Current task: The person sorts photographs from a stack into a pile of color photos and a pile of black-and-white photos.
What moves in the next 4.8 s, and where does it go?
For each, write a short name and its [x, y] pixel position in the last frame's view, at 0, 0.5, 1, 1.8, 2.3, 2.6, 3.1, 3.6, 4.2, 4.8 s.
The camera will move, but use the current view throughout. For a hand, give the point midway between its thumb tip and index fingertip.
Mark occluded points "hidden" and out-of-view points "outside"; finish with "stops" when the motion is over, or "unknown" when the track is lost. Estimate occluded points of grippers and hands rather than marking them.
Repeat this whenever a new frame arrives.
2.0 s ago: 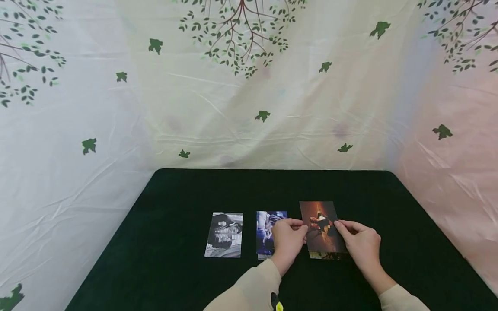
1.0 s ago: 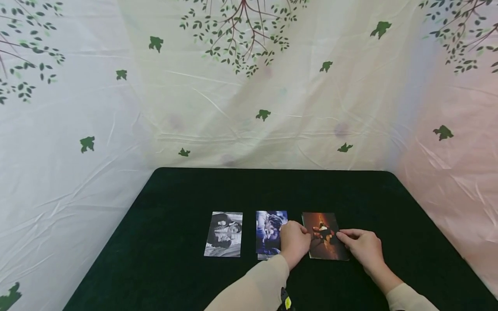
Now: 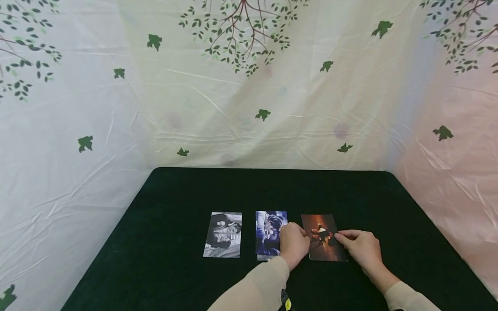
left hand: [308, 238] [308, 236] [307, 234] [252, 218] [255, 225] [258, 229] [259, 231] [260, 231] [261, 231] [261, 227]
right hand: [337, 234] [337, 235] [338, 234] [307, 227] [287, 229] [285, 233] [285, 234] [284, 233] [285, 233] [288, 228]

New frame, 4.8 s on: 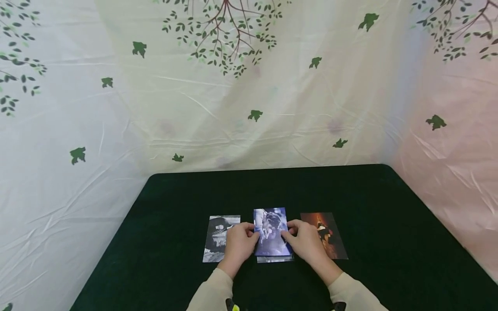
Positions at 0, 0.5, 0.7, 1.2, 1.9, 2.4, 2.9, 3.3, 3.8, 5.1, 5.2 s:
blue-toned photo: [272, 232] [277, 225] [289, 224] [329, 229] [322, 233] stops
left hand: [258, 229] [262, 225] [274, 223] [312, 227] [307, 232] [306, 233] [307, 234] [308, 234] [307, 233] [259, 209] [254, 211]
right hand: [285, 228] [292, 220] [305, 217] [342, 223] [337, 228] [336, 230] [335, 230] [335, 230] [336, 231] [317, 222] [306, 223]

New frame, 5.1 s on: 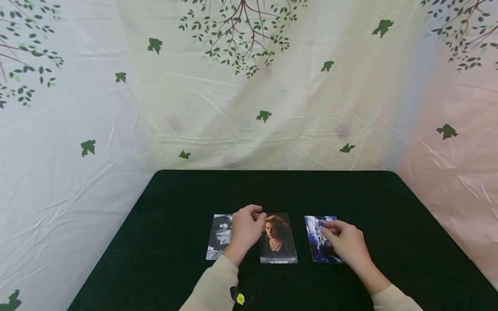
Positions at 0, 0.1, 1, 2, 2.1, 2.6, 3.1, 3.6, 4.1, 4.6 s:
color portrait photo of a red-haired woman: [277, 235] [277, 235] [275, 235] [275, 234] [275, 234] [276, 231] [278, 228] [280, 226] [315, 227] [330, 233]
left hand: [266, 211] [261, 212] [262, 231] [263, 232] [263, 232] [263, 229] [263, 224] [265, 220] [296, 222] [311, 228]
right hand: [324, 226] [313, 226] [289, 233] [287, 233] [287, 232] [290, 227] [294, 224] [298, 220] [330, 220] [344, 227]

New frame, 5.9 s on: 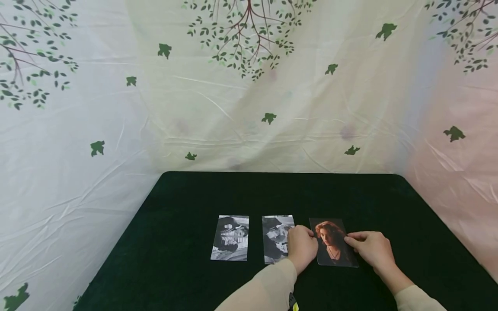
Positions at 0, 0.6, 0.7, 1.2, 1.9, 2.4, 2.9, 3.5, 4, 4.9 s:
left hand: [315, 236] [315, 237] [316, 237] [316, 237] [314, 236] [287, 218] [263, 217] [255, 226] [259, 235] [267, 238]
right hand: [346, 238] [346, 239] [346, 239] [346, 239] [347, 237] [349, 227] [305, 226] [296, 227] [294, 232] [292, 237]

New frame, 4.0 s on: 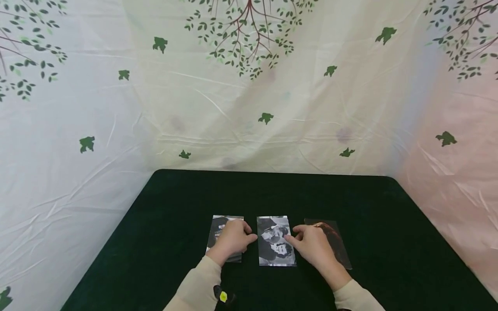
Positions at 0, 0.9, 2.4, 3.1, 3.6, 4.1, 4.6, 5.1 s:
black-and-white photo of two people: [275, 240] [275, 240] [273, 230] [226, 232] [224, 234] [225, 236] stops
left hand: [255, 236] [262, 239] [257, 226] [214, 228] [211, 231] [212, 233] stops
right hand: [290, 234] [287, 239] [288, 227] [243, 231] [240, 233] stops

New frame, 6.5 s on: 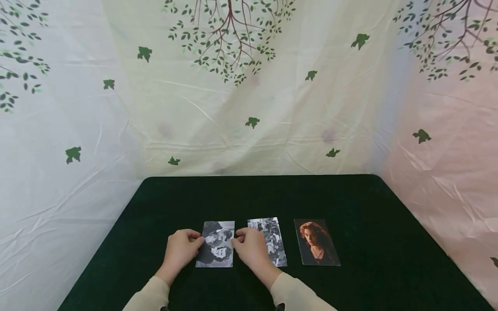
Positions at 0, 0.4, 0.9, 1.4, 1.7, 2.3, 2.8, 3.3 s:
left hand: [204, 237] [230, 232] [252, 240] [254, 243] [254, 243] [254, 242] [254, 242] [251, 237]
right hand: [236, 236] [273, 227] [279, 234] [278, 237] [278, 237] [277, 237] [277, 237] [278, 232]

